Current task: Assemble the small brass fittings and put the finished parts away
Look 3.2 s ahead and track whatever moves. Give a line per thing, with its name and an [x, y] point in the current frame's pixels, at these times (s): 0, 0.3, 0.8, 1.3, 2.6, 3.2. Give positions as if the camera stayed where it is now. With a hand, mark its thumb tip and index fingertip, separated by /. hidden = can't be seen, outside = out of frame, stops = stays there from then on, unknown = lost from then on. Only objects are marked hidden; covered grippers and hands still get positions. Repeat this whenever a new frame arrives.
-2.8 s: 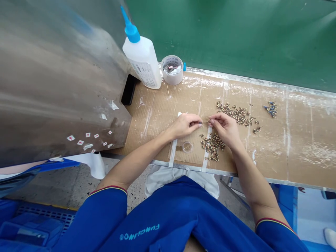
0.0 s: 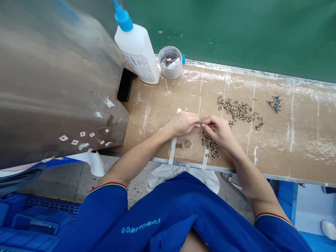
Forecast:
right hand: [199, 125]/[203, 128] [200, 126]/[204, 129] [200, 126]/[204, 130] [201, 121]/[204, 123] [200, 121]/[203, 125] [206, 118]/[206, 119]

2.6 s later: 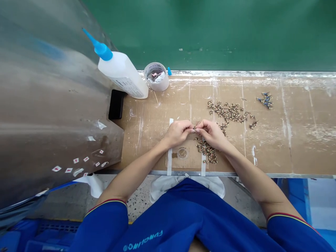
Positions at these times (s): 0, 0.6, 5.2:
small brass fitting: [195, 129] [197, 126] [288, 100]
left hand: [192, 129]/[190, 134] [194, 127]/[193, 132] [188, 111]/[179, 116]
right hand: [192, 129]/[196, 132] [196, 126]/[198, 126] [294, 96]/[282, 107]

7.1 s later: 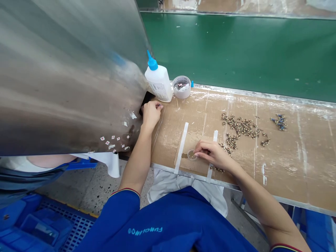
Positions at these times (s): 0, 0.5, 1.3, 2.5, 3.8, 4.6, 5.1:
black smartphone: [146, 100] [146, 100] [144, 103] [144, 106] [147, 111] [142, 115] [142, 115]
left hand: [161, 106]/[163, 107] [158, 106]/[160, 106] [157, 110]/[157, 112] [161, 116]/[160, 117] [172, 123]/[170, 124] [161, 102]/[161, 104] [180, 121]/[178, 121]

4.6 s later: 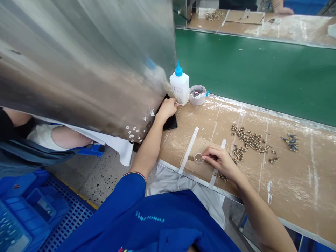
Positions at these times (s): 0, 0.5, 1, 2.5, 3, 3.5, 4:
left hand: [176, 105]/[175, 107] [191, 124]/[189, 125] [196, 132]/[192, 131] [188, 131]/[186, 133] [184, 128]/[181, 130] [183, 126]/[180, 128] [187, 125]/[184, 127]

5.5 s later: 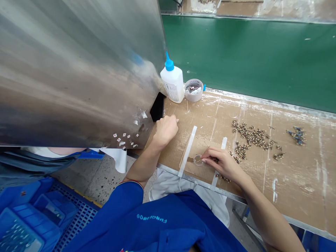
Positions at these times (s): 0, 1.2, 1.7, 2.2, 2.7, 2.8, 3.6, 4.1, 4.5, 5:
wooden toothpick: [200, 160] [200, 160] [200, 160] [199, 160] [205, 156] [206, 155] [215, 148] [217, 139] stops
left hand: [176, 120]/[172, 123] [178, 113]/[176, 115] [178, 116]/[176, 118] [183, 115]/[185, 117] [206, 133]/[203, 129] [207, 133]/[203, 131] [211, 140]/[211, 140] [213, 142]/[212, 142] stops
right hand: [201, 158]/[202, 163] [201, 159]/[203, 163] [201, 159]/[203, 163] [201, 160]/[200, 163] [197, 159]/[196, 161] [199, 157]/[199, 159] [218, 143]/[216, 144] [222, 136]/[221, 139] [220, 137]/[219, 140] [218, 138]/[217, 141]

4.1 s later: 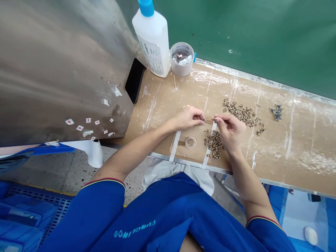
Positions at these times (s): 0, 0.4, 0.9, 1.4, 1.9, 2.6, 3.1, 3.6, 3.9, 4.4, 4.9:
small dark blue insert: [204, 120] [203, 121] [203, 122] [202, 122] [203, 122] [203, 116] [202, 113] [204, 110] [202, 111] [202, 117] [203, 113]
small brass fitting: hidden hidden hidden hidden hidden hidden [225, 97] [208, 108] [206, 110] [204, 115] [204, 111]
left hand: [203, 123]/[203, 124] [202, 124]/[203, 125] [203, 125]/[202, 126] [202, 124]/[202, 126] [203, 125]/[202, 125] [202, 119]/[201, 119] [202, 116]/[201, 117] [204, 111]/[203, 114] [203, 112]/[201, 116] [200, 117]/[198, 121] [202, 114]/[199, 119]
right hand: [216, 117]/[213, 120] [213, 118]/[211, 121] [212, 119]/[209, 123] [210, 120]/[208, 125] [219, 124]/[218, 127] [230, 101]/[228, 102] [222, 101]/[224, 103] [205, 109]/[207, 111] [203, 111]/[206, 114] [200, 117]/[206, 119] [202, 112]/[205, 115]

